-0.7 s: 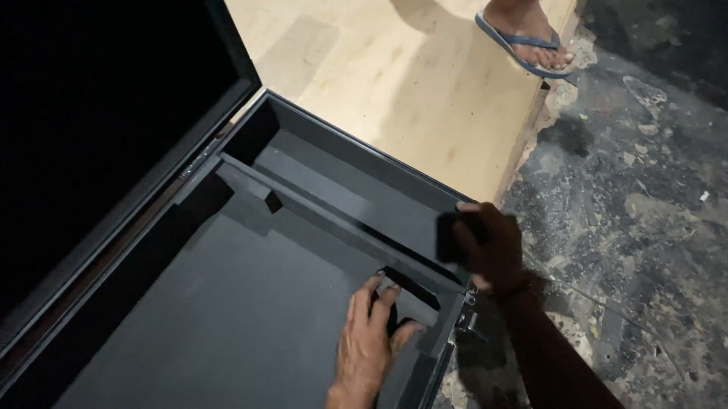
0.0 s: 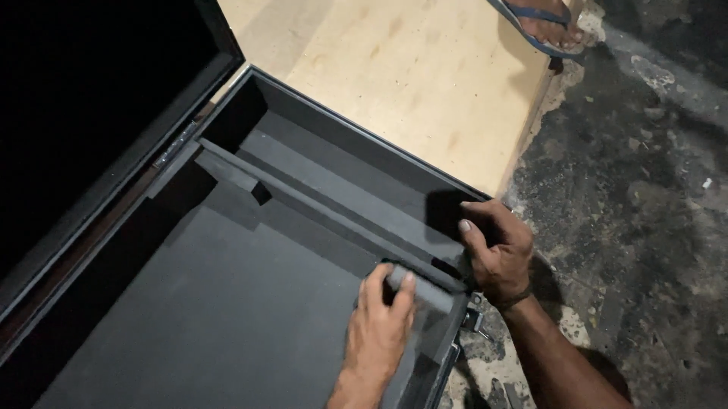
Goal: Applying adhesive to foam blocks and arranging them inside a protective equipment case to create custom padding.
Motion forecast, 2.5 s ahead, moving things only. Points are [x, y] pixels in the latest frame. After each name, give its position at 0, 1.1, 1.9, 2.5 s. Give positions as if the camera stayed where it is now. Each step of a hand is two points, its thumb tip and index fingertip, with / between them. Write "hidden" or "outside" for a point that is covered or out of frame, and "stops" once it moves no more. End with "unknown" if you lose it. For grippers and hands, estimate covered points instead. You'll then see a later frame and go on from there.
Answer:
dark gray foam block: [419, 290] [404, 291] [401, 279] [422, 278]
left hand: [408, 308]/[407, 280] [377, 307]/[378, 265] [402, 295]/[390, 268] [416, 314]/[383, 270]
right hand: [466, 222]/[463, 209] [422, 267]/[425, 259] [396, 277]/[401, 258] [434, 297]/[450, 274]

